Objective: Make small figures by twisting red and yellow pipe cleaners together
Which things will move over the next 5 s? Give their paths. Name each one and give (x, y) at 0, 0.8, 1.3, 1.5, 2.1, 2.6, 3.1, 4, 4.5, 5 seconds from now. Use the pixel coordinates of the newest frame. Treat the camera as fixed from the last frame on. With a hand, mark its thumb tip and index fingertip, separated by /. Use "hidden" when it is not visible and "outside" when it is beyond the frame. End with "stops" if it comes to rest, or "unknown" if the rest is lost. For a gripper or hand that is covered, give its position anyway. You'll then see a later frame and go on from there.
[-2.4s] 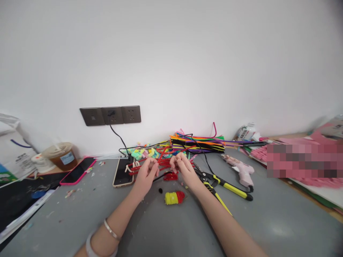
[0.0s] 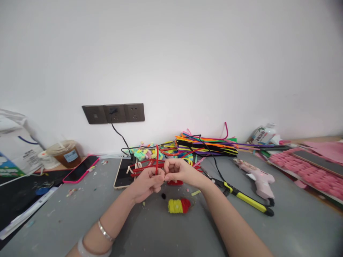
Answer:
short red pipe cleaner: (157, 161) (163, 161) (173, 156) (173, 155) (173, 156) (173, 156) (173, 156) (173, 156) (169, 155) (167, 159)
left hand: (166, 175)/(160, 180) (169, 172)/(166, 179) (158, 162)/(156, 162) (158, 163)/(159, 163) (160, 164)/(157, 169) (159, 164)/(157, 171) (161, 166)/(158, 171) (162, 166)/(158, 171) (161, 166)/(159, 169) (161, 167)/(156, 174)
right hand: (163, 179)/(168, 174) (162, 161)/(167, 166) (180, 145)/(183, 154) (179, 146)/(183, 155) (178, 147)/(182, 155) (178, 147)/(181, 155) (178, 147)/(181, 155) (178, 147)/(182, 155) (164, 159)/(166, 163) (161, 167)/(164, 170)

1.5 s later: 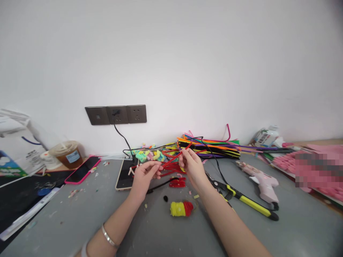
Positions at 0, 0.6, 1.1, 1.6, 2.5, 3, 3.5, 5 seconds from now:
short red pipe cleaner: (176, 157) (176, 159) (176, 158) (175, 158) (176, 158) (171, 157) (170, 161) (179, 159)
left hand: (161, 165)/(161, 165) (163, 166)/(159, 171) (161, 166)/(159, 173) (164, 168)/(160, 173) (164, 169)/(160, 173) (163, 168)/(161, 171) (164, 170)/(158, 176) (171, 182)/(171, 176)
right hand: (182, 148)/(185, 157) (180, 149)/(184, 157) (180, 149)/(183, 157) (181, 149)/(184, 157) (181, 149)/(184, 158) (167, 161)/(169, 166) (164, 169)/(166, 172) (180, 149)/(179, 155)

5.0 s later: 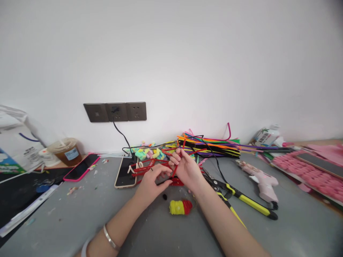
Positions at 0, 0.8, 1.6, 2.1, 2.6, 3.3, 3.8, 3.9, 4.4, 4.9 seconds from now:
left hand: (170, 181)/(171, 174) (165, 171)/(164, 174) (161, 163)/(159, 166) (169, 174)/(167, 178) (164, 165)/(162, 168) (159, 161)/(158, 163) (161, 163)/(159, 168) (164, 167)/(163, 172) (163, 168)/(163, 169) (160, 163)/(158, 165)
right hand: (180, 147)/(179, 153) (170, 153)/(167, 163) (170, 155)/(166, 163) (173, 152)/(167, 162) (176, 150)/(171, 156) (174, 150)/(170, 158) (174, 151)/(169, 158) (174, 151)/(168, 157) (179, 149)/(175, 155) (176, 150)/(173, 157)

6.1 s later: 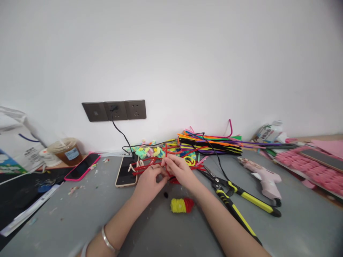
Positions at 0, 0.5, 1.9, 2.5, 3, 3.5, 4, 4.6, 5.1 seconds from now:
short red pipe cleaner: (166, 158) (173, 153) (172, 154) (175, 153) (170, 160) (173, 154) (170, 158) (170, 155) (167, 161)
left hand: (166, 177)/(168, 179) (161, 162)/(159, 163) (162, 162)/(161, 167) (164, 163)/(163, 167) (167, 173)/(166, 177) (164, 163)/(162, 163) (169, 171)/(166, 176) (164, 163)/(163, 164) (167, 172)/(165, 178)
right hand: (165, 157)/(164, 166) (175, 149)/(172, 156) (172, 151)/(169, 156) (178, 148)/(175, 153) (168, 155)/(167, 162) (177, 148)/(173, 153) (169, 154)/(167, 162) (172, 151)/(170, 155) (166, 157)/(167, 165)

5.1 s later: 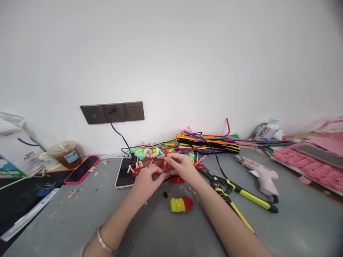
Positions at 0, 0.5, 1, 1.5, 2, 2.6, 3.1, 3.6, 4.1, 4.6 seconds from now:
short red pipe cleaner: (166, 161) (162, 164) (162, 163) (157, 164) (161, 165) (158, 164) (160, 162) (161, 164) (157, 162) (157, 160)
left hand: (166, 172)/(164, 178) (160, 163)/(159, 168) (163, 166)/(159, 171) (158, 161)/(156, 165) (159, 164)/(159, 169) (155, 162)/(157, 166) (159, 161)/(158, 166) (160, 164)/(159, 169) (154, 157)/(150, 166) (152, 157)/(151, 161)
right hand: (164, 157)/(165, 165) (164, 162)/(160, 164) (165, 161)/(164, 166) (157, 167)/(157, 177) (165, 165)/(164, 173) (160, 165)/(160, 175) (162, 162)/(166, 167) (163, 164)/(167, 170) (158, 166)/(161, 165) (163, 159)/(166, 164)

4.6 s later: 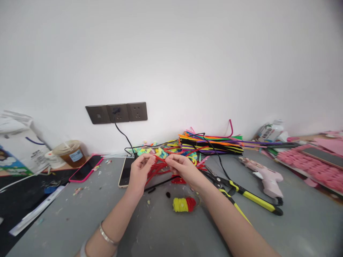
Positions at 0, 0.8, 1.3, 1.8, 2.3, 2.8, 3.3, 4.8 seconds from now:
short red pipe cleaner: (160, 160) (169, 156) (170, 158) (170, 159) (167, 158) (158, 160) stops
left hand: (155, 156)/(154, 160) (162, 159)/(162, 168) (165, 163)/(163, 169) (163, 166)/(161, 173) (163, 161)/(163, 162) (156, 157)/(155, 164) (155, 156)/(154, 161) (159, 159)/(158, 172)
right hand: (166, 158)/(169, 164) (170, 156)/(169, 156) (166, 158)/(168, 161) (165, 161)/(167, 163) (170, 159)/(166, 163) (167, 159)/(165, 162) (162, 165)/(165, 166) (165, 164)/(169, 168)

